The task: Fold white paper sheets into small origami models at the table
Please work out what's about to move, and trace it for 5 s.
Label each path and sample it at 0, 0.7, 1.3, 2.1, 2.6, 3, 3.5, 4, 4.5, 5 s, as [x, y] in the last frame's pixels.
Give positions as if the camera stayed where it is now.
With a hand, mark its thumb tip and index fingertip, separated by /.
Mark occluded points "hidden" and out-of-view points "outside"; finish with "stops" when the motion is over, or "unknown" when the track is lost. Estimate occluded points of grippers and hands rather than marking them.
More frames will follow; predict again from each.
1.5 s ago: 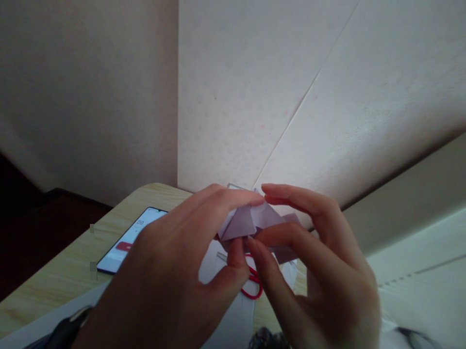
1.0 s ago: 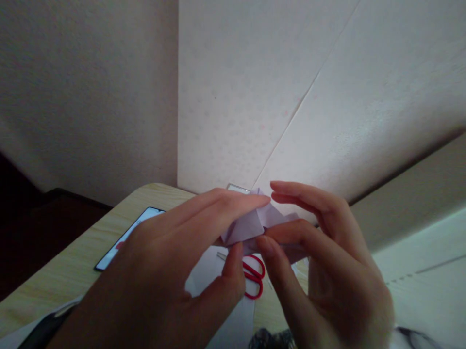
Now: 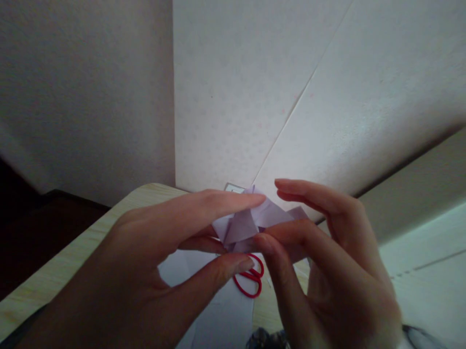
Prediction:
white origami model: [255, 223] [251, 229] [256, 235] [257, 233] [256, 228] [254, 233] [256, 236] [260, 241] [254, 237] [253, 234]
left hand: [247, 248]/[261, 204] [242, 236]/[253, 196] [243, 242]/[262, 213] [227, 239]/[262, 214] [232, 243]/[259, 205] [243, 244]/[280, 222] [227, 251]/[264, 222] [229, 259]/[273, 224] [233, 253]/[264, 217] [233, 244]/[265, 216]
right hand: [269, 232]/[260, 250] [267, 235]/[264, 238] [272, 247]/[268, 258] [262, 244]/[259, 258] [259, 242]/[254, 252] [258, 246]/[254, 259] [260, 245]/[257, 257] [256, 247]/[250, 253] [254, 251]/[254, 255] [254, 247]/[248, 246]

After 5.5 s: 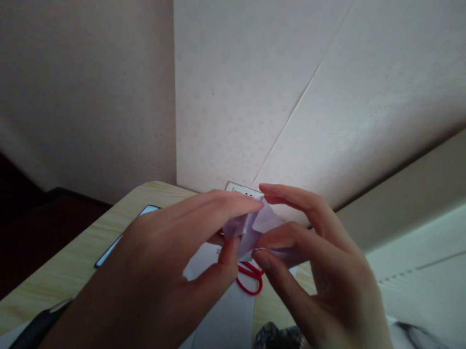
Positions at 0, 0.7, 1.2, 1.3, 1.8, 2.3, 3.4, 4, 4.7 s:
white origami model: [256, 228] [257, 233] [255, 229] [255, 229] [260, 226] [261, 223] [267, 216] [265, 220] [255, 226]
left hand: [230, 235]/[266, 208] [243, 236]/[277, 221] [242, 243]/[273, 222] [238, 248]/[269, 223] [237, 227]/[277, 220] [238, 233]/[275, 217] [240, 241]/[278, 209] [234, 241]/[273, 207] [250, 233]/[262, 229]
right hand: [260, 245]/[255, 259] [256, 248]/[244, 258] [255, 245]/[251, 260] [255, 243]/[253, 257] [254, 240]/[254, 255] [255, 235]/[249, 249] [262, 234]/[246, 235] [260, 237]/[245, 242] [259, 246]/[251, 257]

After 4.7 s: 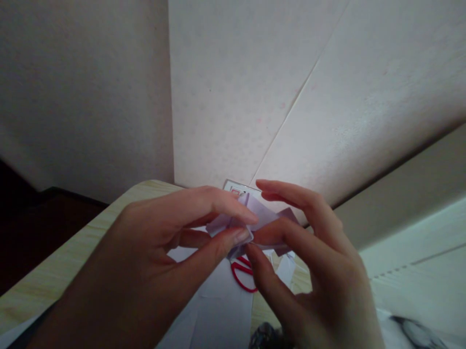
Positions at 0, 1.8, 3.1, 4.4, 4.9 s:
white origami model: [250, 223] [249, 211] [232, 227] [246, 201] [236, 201]
left hand: [245, 230]/[257, 226] [237, 215]/[250, 179] [236, 210]/[237, 175] [239, 212]/[243, 153] [230, 213]/[240, 208]
right hand: [255, 243]/[247, 254] [261, 226]/[260, 227] [255, 222]/[259, 202] [252, 222]/[256, 222] [236, 234]/[232, 226]

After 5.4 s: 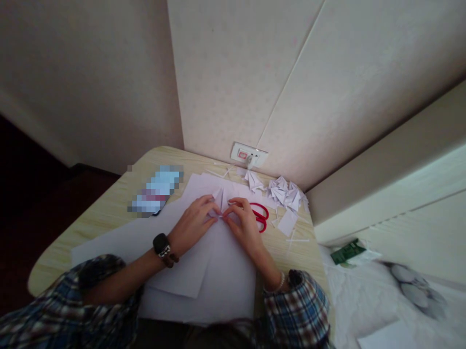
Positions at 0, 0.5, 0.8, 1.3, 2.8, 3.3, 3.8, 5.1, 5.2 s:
left hand: [215, 216]/[220, 215] [215, 219]/[218, 222] [216, 216]/[218, 219] [218, 210]/[220, 212] [215, 209]/[213, 200] [204, 203]/[194, 202] [181, 219]/[180, 218] stops
right hand: [227, 216]/[223, 217] [223, 223]/[222, 224] [223, 219]/[221, 221] [225, 211]/[223, 212] [223, 208]/[225, 206] [237, 205]/[234, 205] [222, 231]/[219, 212] [215, 222]/[230, 210] [215, 219]/[227, 209]

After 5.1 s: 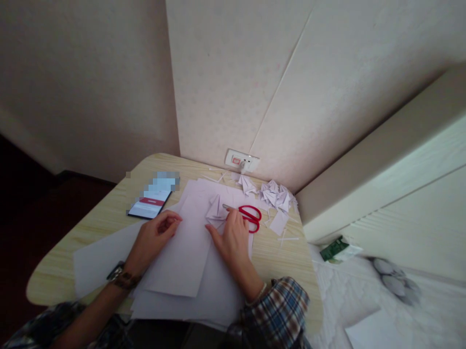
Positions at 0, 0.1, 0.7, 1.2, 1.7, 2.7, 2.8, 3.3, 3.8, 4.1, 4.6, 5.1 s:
white origami model: [216, 210] [216, 209] [217, 211] [256, 202] [274, 203] [270, 202] [270, 202] [270, 202] [270, 202] [270, 202] [270, 202] [251, 201]
creased white paper sheet: [183, 253] [183, 253] [183, 253] [183, 253] [183, 253] [183, 253] [183, 253] [183, 253] [187, 243] [189, 238] [196, 237] [204, 246]
left hand: [182, 221]/[181, 222] [182, 221]/[181, 223] [182, 222]/[181, 222] [183, 222]/[181, 222] [181, 221]/[181, 222] [141, 205]/[142, 199] [144, 206]/[146, 199] [151, 209]/[156, 203] [185, 206]/[186, 194] [195, 204]/[182, 179] [190, 197]/[191, 200] [191, 204]/[196, 205]
right hand: [211, 224]/[225, 212] [212, 222]/[223, 211] [210, 221]/[225, 206] [248, 208]/[259, 195] [266, 208]/[276, 197] [230, 223]/[222, 223] [228, 223]/[220, 224] [215, 218]/[210, 210] [214, 209]/[219, 196] [215, 206]/[222, 198] [223, 203]/[226, 202] [249, 202]/[252, 192]

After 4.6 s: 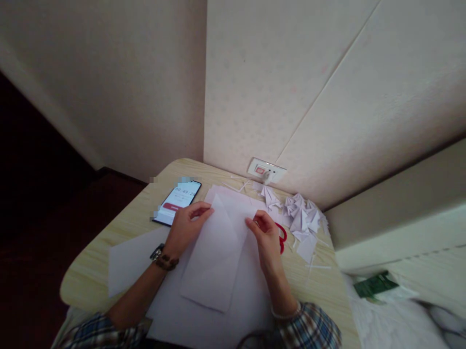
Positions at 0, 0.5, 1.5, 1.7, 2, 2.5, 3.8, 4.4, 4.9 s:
white origami model: [301, 223] [278, 219] [253, 210] [246, 203] [241, 197] [266, 198] [293, 211] [273, 205] [265, 200]
creased white paper sheet: [217, 252] [224, 262] stops
white origami model: [271, 199] [271, 199] [271, 199] [271, 199] [266, 193] [270, 188] [296, 201] [276, 195] [267, 191]
white origami model: hidden hidden hidden hidden [318, 215] [323, 214] [312, 209] [283, 205] [274, 200]
left hand: [214, 209]/[214, 211] [214, 216]/[218, 217] [262, 205]/[263, 203] [253, 201]/[253, 195] [247, 196]/[248, 193] [281, 197]/[276, 197] [301, 203]/[294, 197] [287, 197]/[276, 193] [277, 193]/[268, 190]
right hand: [248, 219]/[251, 217] [276, 219]/[279, 208] [254, 204]/[260, 197] [267, 197]/[268, 194] [266, 199]/[269, 189] [323, 211]/[327, 212] [317, 210]/[315, 200] [307, 195]/[310, 191] [297, 194]/[298, 193]

